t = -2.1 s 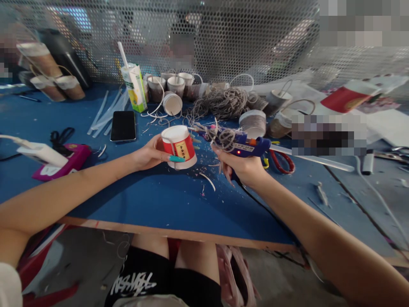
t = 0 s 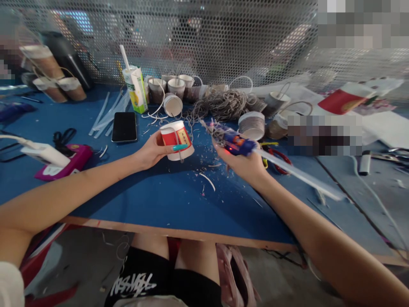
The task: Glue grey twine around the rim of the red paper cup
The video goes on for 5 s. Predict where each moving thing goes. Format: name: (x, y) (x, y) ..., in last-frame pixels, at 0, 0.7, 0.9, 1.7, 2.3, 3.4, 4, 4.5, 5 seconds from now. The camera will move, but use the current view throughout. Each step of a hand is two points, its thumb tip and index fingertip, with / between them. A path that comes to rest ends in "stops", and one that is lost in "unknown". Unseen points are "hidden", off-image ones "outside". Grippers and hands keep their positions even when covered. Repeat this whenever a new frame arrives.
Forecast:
red paper cup: (177, 141) (177, 142) (177, 142) (185, 149) (180, 154) (183, 157) stops
blue hot glue gun: (235, 143) (212, 154) stops
grey twine strand: (179, 148) (183, 149) (183, 149) (199, 154) (196, 157) (198, 157) stops
left hand: (179, 149)/(179, 131) (179, 152)/(176, 129) (179, 151)/(176, 129) (192, 163)/(184, 138) (178, 169)/(188, 140) (181, 173)/(189, 138) (181, 170)/(189, 139) stops
right hand: (208, 144)/(222, 152) (206, 176)/(202, 165) (215, 162)/(218, 173) (202, 160)/(200, 162) (201, 158)/(208, 168) (197, 156)/(206, 163) stops

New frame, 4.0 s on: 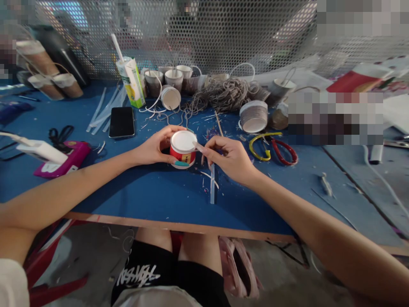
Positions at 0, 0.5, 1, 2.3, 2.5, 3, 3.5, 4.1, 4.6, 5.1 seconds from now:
red paper cup: (183, 150) (184, 149) (185, 150) (187, 152) (187, 152) (187, 153) (187, 153) (189, 154) (174, 125) (173, 123)
grey twine strand: (197, 149) (198, 149) (199, 150) (201, 150) (202, 149) (202, 150) (202, 149) (204, 150) (196, 129) (180, 127)
left hand: (180, 164)/(188, 132) (180, 166)/(188, 133) (180, 165)/(189, 134) (180, 166)/(191, 139) (181, 170)/(194, 136) (184, 167)/(193, 138) (183, 167)/(193, 139) (183, 170)/(195, 139) (179, 142)/(171, 111) unknown
right hand: (196, 148)/(205, 156) (196, 147)/(206, 155) (196, 148)/(206, 155) (198, 149)/(208, 154) (198, 148)/(208, 154) (199, 148)/(208, 154) (197, 149)/(207, 154) (199, 148)/(207, 153) (205, 149)/(196, 149) (220, 136)/(222, 130)

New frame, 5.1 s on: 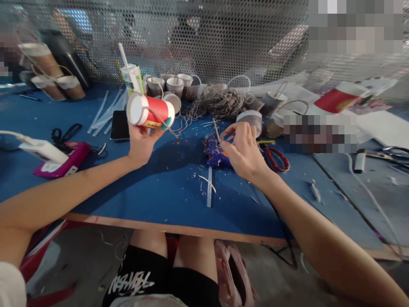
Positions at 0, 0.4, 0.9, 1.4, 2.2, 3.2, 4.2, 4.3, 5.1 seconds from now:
red paper cup: (173, 128) (172, 126) (174, 133) (177, 140) (179, 143) (179, 142) (175, 135) stops
blue hot glue gun: (217, 153) (214, 152) (222, 141) (237, 143) (236, 145) (237, 144) (217, 142) (214, 146) (212, 152)
grey twine strand: (181, 132) (171, 130) (174, 140) (176, 144) (179, 148) (179, 146) (180, 147) stops
right hand: (218, 142)/(220, 137) (218, 167)/(219, 153) (218, 149)/(222, 147) (212, 146)/(220, 164) (208, 155)/(213, 160) (214, 154)/(216, 158) (198, 158)/(222, 144) (201, 165)/(221, 140) (203, 162)/(208, 167)

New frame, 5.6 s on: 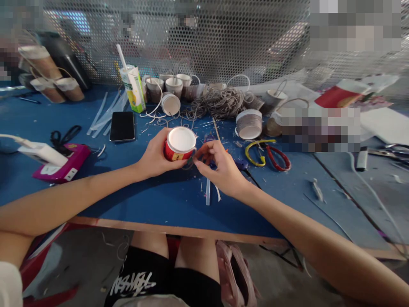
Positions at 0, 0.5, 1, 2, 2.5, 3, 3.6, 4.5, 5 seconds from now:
red paper cup: (180, 146) (183, 149) (183, 150) (186, 158) stops
grey twine strand: (193, 159) (200, 152) (201, 154) (203, 157) stops
left hand: (187, 160)/(180, 135) (189, 166)/(186, 136) (188, 168)/(190, 136) (185, 177)/(193, 144) (184, 179)/(196, 145) (182, 179)/(196, 145) (183, 179)/(196, 147) stops
right hand: (193, 160)/(199, 153) (211, 153)/(206, 160) (205, 147)/(211, 166) (203, 147)/(210, 163) (204, 149)/(209, 162) (199, 168)/(208, 163) stops

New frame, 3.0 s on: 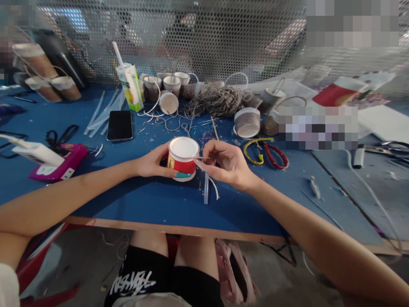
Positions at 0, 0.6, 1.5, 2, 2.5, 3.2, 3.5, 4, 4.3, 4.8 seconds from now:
red paper cup: (183, 159) (183, 159) (183, 159) (183, 159) (183, 157) (183, 159) (181, 158) (158, 128) (160, 122) (169, 133)
grey twine strand: (198, 158) (198, 158) (198, 158) (199, 157) (200, 154) (199, 156) (196, 157) (183, 135) (181, 142) (170, 140)
left hand: (180, 178)/(194, 144) (181, 178)/(194, 146) (180, 178)/(193, 147) (180, 177)/(193, 148) (180, 175)/(192, 146) (179, 178)/(194, 147) (181, 179)/(190, 147) (175, 140)/(157, 114) (172, 136)/(153, 106) (168, 136)/(174, 124)
right hand: (197, 167)/(206, 162) (197, 165)/(208, 162) (196, 166)/(208, 162) (197, 165)/(208, 161) (206, 160)/(206, 161) (201, 159)/(202, 160) (200, 160)/(198, 161) (207, 156)/(207, 140) (222, 165)/(218, 151) (217, 163)/(220, 153)

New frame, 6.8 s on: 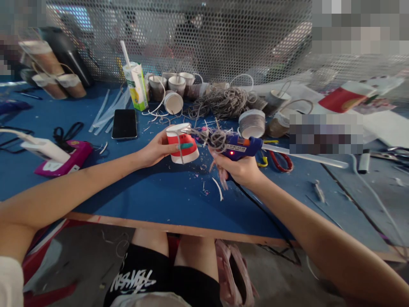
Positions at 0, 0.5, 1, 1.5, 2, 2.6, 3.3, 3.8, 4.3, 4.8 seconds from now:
grey twine strand: (181, 150) (180, 150) (179, 149) (174, 150) (175, 150) (175, 150) (173, 150) (170, 149) stops
left hand: (183, 147)/(186, 133) (183, 147)/(185, 134) (181, 146)/(185, 130) (181, 152)/(186, 131) (185, 152)/(186, 134) (184, 153)/(185, 133) (181, 152)/(186, 133) stops

